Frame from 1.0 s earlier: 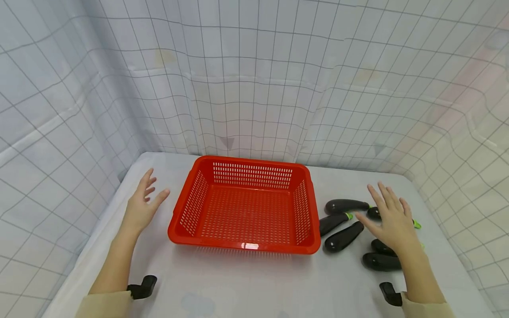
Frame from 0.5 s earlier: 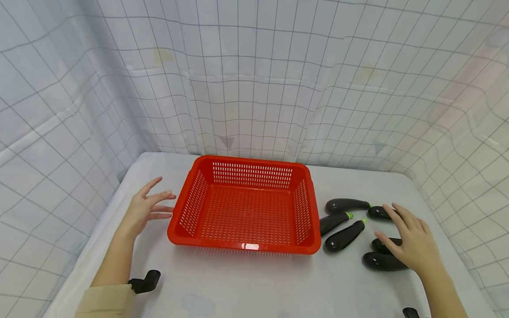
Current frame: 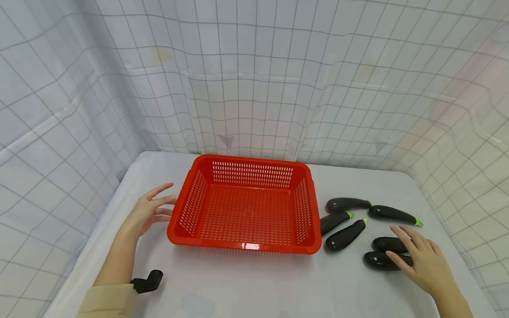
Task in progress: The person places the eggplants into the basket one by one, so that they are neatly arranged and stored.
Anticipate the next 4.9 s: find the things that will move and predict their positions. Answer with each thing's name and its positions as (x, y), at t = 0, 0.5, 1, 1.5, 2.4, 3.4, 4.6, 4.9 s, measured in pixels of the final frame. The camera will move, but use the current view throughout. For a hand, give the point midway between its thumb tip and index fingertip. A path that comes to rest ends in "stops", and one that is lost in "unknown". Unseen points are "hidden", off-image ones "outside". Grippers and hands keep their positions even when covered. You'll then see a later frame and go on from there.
dark purple eggplant with green stem: (388, 261) (388, 261) (388, 261) (388, 260) (387, 260) (377, 228) (287, 184) (266, 180)
right hand: (380, 239) (375, 253) (374, 260) (371, 263) (363, 261) (352, 233) (271, 200) (252, 197)

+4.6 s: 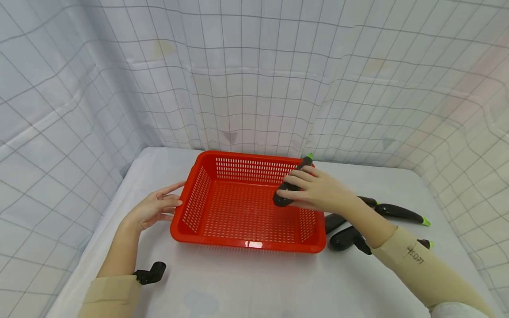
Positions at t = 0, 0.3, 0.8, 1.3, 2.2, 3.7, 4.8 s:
dark purple eggplant with green stem: (292, 183) (270, 179) (238, 185) (219, 193) (211, 206) stops
right hand: (275, 199) (256, 196) (230, 202) (210, 211) (200, 223) (206, 203) (277, 201)

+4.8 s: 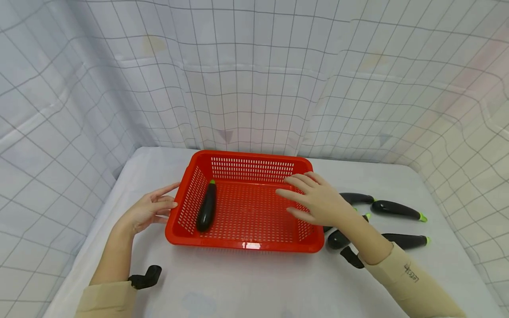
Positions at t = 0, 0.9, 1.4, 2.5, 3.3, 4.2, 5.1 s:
dark purple eggplant with green stem: (401, 241) (401, 241) (401, 241) (399, 241) (398, 237) (353, 190) (278, 173)
right hand: (274, 201) (352, 212) (374, 229) (380, 242) (375, 238) (333, 198) (263, 191)

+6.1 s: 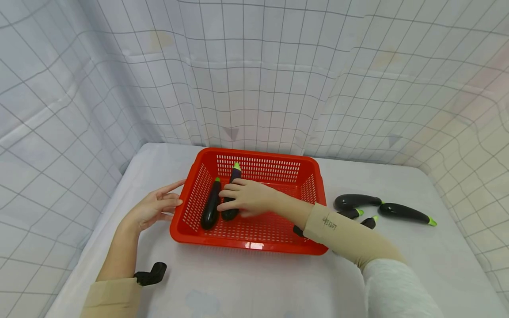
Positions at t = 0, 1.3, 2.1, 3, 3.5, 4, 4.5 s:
dark purple eggplant with green stem: (232, 194) (228, 205) stops
right hand: (220, 211) (216, 221) (223, 209) (276, 193) (311, 201) (332, 217) (331, 235)

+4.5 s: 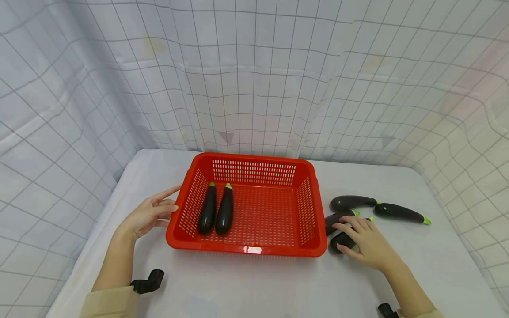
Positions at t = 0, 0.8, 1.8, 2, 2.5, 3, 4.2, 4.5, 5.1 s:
dark purple eggplant with green stem: (350, 237) (350, 233) (352, 227) (352, 220) (347, 200) (320, 183) (251, 186) (246, 189) (241, 208)
right hand: (327, 236) (328, 244) (329, 237) (330, 231) (325, 215) (298, 203) (237, 211) (231, 214) (229, 231)

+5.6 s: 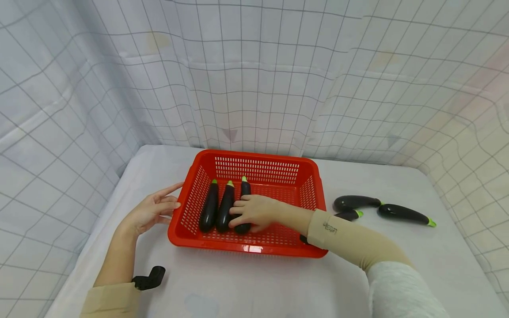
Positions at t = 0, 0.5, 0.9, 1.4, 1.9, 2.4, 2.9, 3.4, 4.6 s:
right hand: (231, 229) (230, 227) (230, 226) (229, 221) (239, 199) (269, 191) (297, 191) (320, 201) (321, 228)

